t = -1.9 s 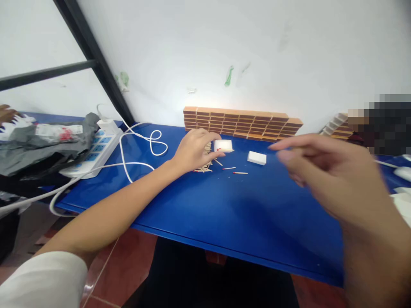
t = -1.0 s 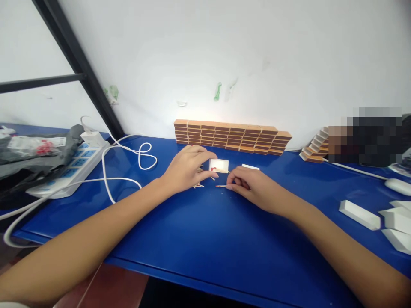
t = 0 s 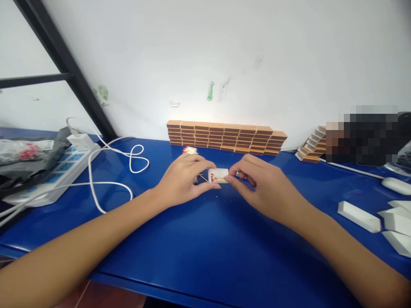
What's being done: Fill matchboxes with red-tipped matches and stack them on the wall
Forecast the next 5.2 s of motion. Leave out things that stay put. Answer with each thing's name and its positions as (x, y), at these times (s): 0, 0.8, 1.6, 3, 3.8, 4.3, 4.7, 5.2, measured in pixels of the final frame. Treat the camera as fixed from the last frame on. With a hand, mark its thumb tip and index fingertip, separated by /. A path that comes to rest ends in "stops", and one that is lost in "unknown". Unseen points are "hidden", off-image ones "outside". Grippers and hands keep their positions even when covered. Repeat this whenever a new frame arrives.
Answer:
white matchbox tray: (218, 175) (205, 157) (201, 156) (214, 172) (202, 153) stops
left hand: (220, 187)/(216, 169) (207, 166)/(201, 152) (203, 161)/(197, 150) (218, 184)/(212, 166) (205, 159)/(197, 148) (206, 160)/(198, 149) (207, 163)/(200, 150) (207, 165)/(200, 152)
right hand: (231, 176)/(231, 179) (227, 172)/(226, 176) (205, 178)/(206, 180) (221, 170)/(221, 173) (205, 185)/(195, 180) (209, 187)/(204, 191) (207, 190)/(210, 189) (213, 187)/(214, 192)

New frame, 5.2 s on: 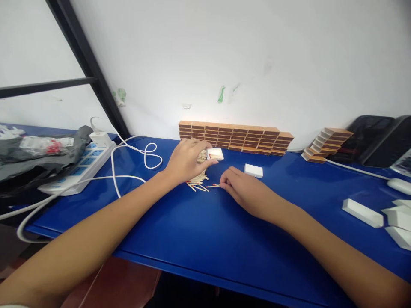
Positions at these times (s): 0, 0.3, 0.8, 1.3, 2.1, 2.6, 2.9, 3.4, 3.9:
white matchbox tray: (215, 154) (215, 158) (216, 160) (216, 161) (226, 168) (215, 154) (213, 155) (226, 168) (217, 156)
small bunch of red-tipped matches: (214, 186) (218, 187) (217, 193) (214, 197) (227, 165) hidden hidden hidden hidden
red-tipped match: hidden hidden hidden hidden hidden (198, 189) (208, 189) (228, 165) hidden
left hand: (218, 163)/(211, 151) (218, 166)/(213, 153) (218, 168)/(213, 154) (219, 168)/(214, 155) (229, 178)/(225, 163) (218, 162)/(213, 149) (216, 162)/(210, 149) (230, 179)/(225, 163) (221, 162)/(214, 151)
right hand: (223, 183)/(224, 188) (229, 185)/(230, 189) (225, 189)/(227, 195) (223, 192)/(225, 199) (233, 167)/(232, 166) (204, 190)/(206, 191) (218, 186)/(218, 191) (235, 166)/(234, 168) (216, 178)/(218, 183)

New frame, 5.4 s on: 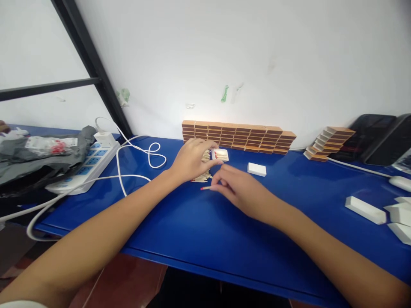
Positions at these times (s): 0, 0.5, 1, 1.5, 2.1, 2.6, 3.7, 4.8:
white matchbox tray: (220, 155) (228, 164) (221, 154) (217, 151) (228, 164) (223, 158) (215, 152) (214, 148)
red-tipped match: (206, 188) (231, 160) hidden hidden hidden hidden hidden hidden
red-tipped match: hidden hidden hidden (199, 188) (227, 163) hidden hidden hidden
left hand: (222, 162)/(218, 151) (229, 174)/(226, 159) (221, 159)/(217, 149) (219, 158)/(215, 147) (230, 174)/(227, 161) (226, 166)/(222, 153) (216, 158)/(212, 148) (217, 154)/(211, 146)
right hand: (215, 185)/(215, 189) (233, 160)/(232, 162) (216, 174)/(216, 176) (208, 186)/(209, 190) (232, 164)/(231, 165) (232, 161)/(230, 162) (221, 174)/(222, 176) (210, 180)/(210, 180)

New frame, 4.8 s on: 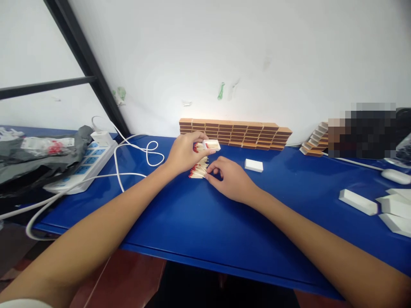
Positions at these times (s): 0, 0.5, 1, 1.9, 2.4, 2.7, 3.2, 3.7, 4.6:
white matchbox tray: (211, 145) (212, 149) (213, 146) (215, 158) (218, 163) (217, 157) (214, 149) stops
left hand: (214, 151)/(209, 143) (215, 153)/(210, 145) (214, 152)/(210, 144) (215, 167)/(215, 154) (219, 171)/(219, 158) (219, 165)/(217, 152) (214, 155)/(210, 146) (214, 158)/(210, 147) (214, 159)/(211, 148)
right hand: (208, 177)/(208, 177) (208, 175)/(208, 177) (207, 174)/(206, 177) (227, 163)/(227, 165) (227, 166)/(226, 165) (229, 161)/(226, 163) (204, 182)/(205, 185) (212, 181)/(212, 185) (218, 185)/(218, 187)

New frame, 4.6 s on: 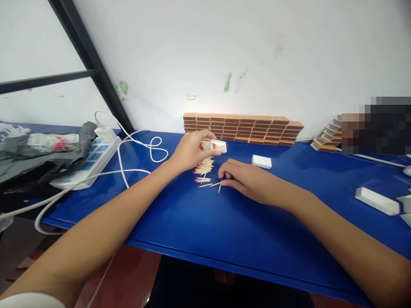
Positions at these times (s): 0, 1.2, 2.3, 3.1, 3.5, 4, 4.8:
white matchbox tray: (218, 146) (227, 154) (235, 178) (235, 177) (236, 176) (216, 148) (227, 161)
red-tipped match: (215, 184) (228, 155) hidden hidden hidden hidden hidden
left hand: (220, 154)/(217, 143) (228, 165)/(225, 151) (235, 187)/(232, 173) (237, 185)/(231, 177) (237, 187)/(231, 177) (215, 155)/(210, 147) (227, 172)/(223, 158)
right hand: (224, 181)/(224, 183) (237, 157)/(236, 158) (238, 175)/(248, 176) (236, 179)/(238, 181) (237, 175)/(234, 179) (213, 184)/(211, 187) (241, 156)/(241, 160)

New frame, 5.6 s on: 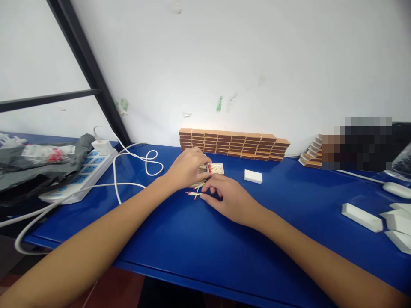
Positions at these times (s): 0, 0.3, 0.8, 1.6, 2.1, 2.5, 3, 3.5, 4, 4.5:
white matchbox tray: (216, 169) (215, 169) (217, 172) (219, 171) (213, 165) (212, 165) (217, 169) (222, 172) (212, 160) (213, 165)
red-tipped match: (196, 194) (203, 196) (213, 191) (213, 191) (202, 195) hidden hidden hidden hidden hidden
red-tipped match: hidden hidden hidden hidden hidden hidden (198, 189) (198, 189) (198, 189) (210, 189)
left hand: (212, 173)/(210, 166) (212, 174)/(210, 167) (214, 179)/(211, 170) (219, 181)/(215, 169) (212, 174)/(207, 163) (212, 173)/(208, 162) (217, 179)/(212, 166) (223, 183)/(218, 169) (212, 168)/(206, 158) (212, 173)/(208, 163)
right hand: (204, 195)/(205, 196) (209, 193)/(210, 198) (224, 176)/(225, 178) (227, 172)/(225, 175) (210, 192)/(210, 197) (197, 192)/(197, 195) (229, 166)/(228, 170) (228, 168)/(227, 171) (205, 191)/(206, 190) (219, 186)/(220, 191)

